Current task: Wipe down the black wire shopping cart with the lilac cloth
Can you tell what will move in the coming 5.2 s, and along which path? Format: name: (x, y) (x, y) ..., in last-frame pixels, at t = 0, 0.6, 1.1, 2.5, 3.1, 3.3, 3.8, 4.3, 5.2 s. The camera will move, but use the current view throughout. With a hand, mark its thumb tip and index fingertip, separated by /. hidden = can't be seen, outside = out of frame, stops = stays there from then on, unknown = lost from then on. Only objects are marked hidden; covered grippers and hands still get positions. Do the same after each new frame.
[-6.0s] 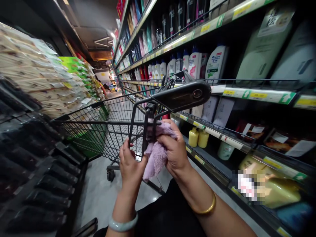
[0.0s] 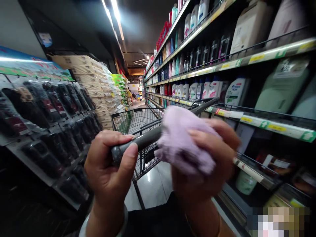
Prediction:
lilac cloth: (184, 140) (121, 159) (111, 162) (113, 137) (97, 149) (114, 139) (101, 134) (101, 137) (105, 144)
black wire shopping cart: (143, 138) (113, 180) (111, 183) (121, 187) (117, 194) (122, 188) (122, 185) (123, 184) (118, 188)
left hand: (130, 147)/(125, 145) (61, 156)/(64, 157) (56, 132)/(68, 129) (73, 143)/(85, 145) (64, 143)/(79, 146) (67, 142)/(82, 145) (62, 141)/(69, 148) (59, 139)/(72, 145) (68, 140)/(80, 144)
right hand: (169, 149)/(178, 139) (89, 148)/(108, 142) (79, 133)/(79, 128) (102, 140)/(106, 123) (97, 155)/(83, 130) (105, 163)/(102, 135) (85, 148)/(99, 131) (94, 139)/(108, 131) (101, 140)/(108, 132)

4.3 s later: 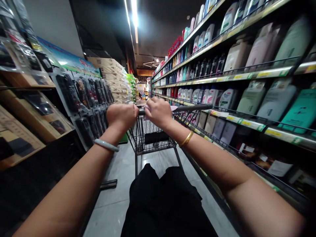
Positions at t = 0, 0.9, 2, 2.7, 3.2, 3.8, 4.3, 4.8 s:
lilac cloth: (147, 109) (148, 112) (154, 113) (151, 111) (146, 112) (166, 111) (163, 110) (171, 113)
black wire shopping cart: (154, 132) (151, 134) (148, 135) (151, 133) (147, 133) (150, 131) stops
left hand: (134, 105)/(130, 112) (135, 107)/(133, 113) (145, 102)/(143, 105) (146, 105)/(141, 110) (135, 105)/(130, 112) (134, 103)/(124, 116) (159, 104)/(153, 109) (157, 104)/(150, 110)
right hand: (147, 108)/(149, 107) (149, 109)/(148, 108) (152, 110)/(151, 108) (153, 107)/(153, 106) (147, 109)/(147, 107) (163, 105)/(162, 106) (162, 105)/(162, 106) (173, 108)/(172, 105)

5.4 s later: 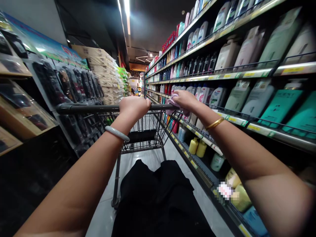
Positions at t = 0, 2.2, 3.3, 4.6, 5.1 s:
lilac cloth: (174, 101) (143, 99) hidden (160, 109) (153, 108)
black wire shopping cart: (140, 129) (140, 130) (138, 130) (147, 130) (148, 128)
left hand: (147, 100)/(140, 107) (130, 103)/(127, 108) unknown
right hand: (174, 100)/(173, 101) (138, 109)/(140, 106) (146, 108)/(143, 107) (157, 113)/(160, 106) (162, 111)/(158, 106)

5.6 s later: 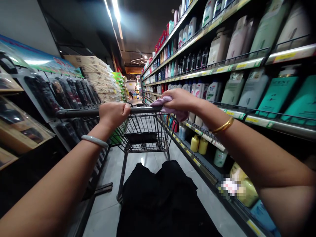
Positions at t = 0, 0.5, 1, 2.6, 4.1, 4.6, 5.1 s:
lilac cloth: (165, 105) (156, 110) (156, 108) (149, 116) (155, 126) (153, 131) (159, 129)
black wire shopping cart: (142, 131) (141, 132) (138, 130) (133, 125) hidden hidden (153, 127)
left hand: (127, 106)/(123, 112) (125, 106)/(122, 112) (136, 104)/(133, 110) (138, 106)/(135, 117) unknown
right hand: (163, 110)/(159, 108) (161, 111)/(158, 107) (156, 107)/(151, 105) (153, 117)/(150, 112) (155, 132)/(156, 125) (150, 139)/(150, 131) (158, 134)/(159, 130)

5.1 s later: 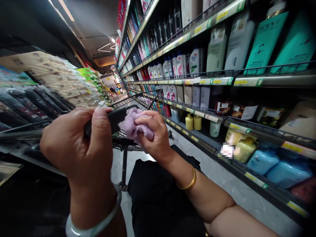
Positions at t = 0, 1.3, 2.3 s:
lilac cloth: (134, 125) (147, 132) (141, 130)
black wire shopping cart: (123, 125) (117, 128) (116, 129)
right hand: (137, 131)/(134, 126) (145, 129)/(144, 126) (142, 134)/(140, 128)

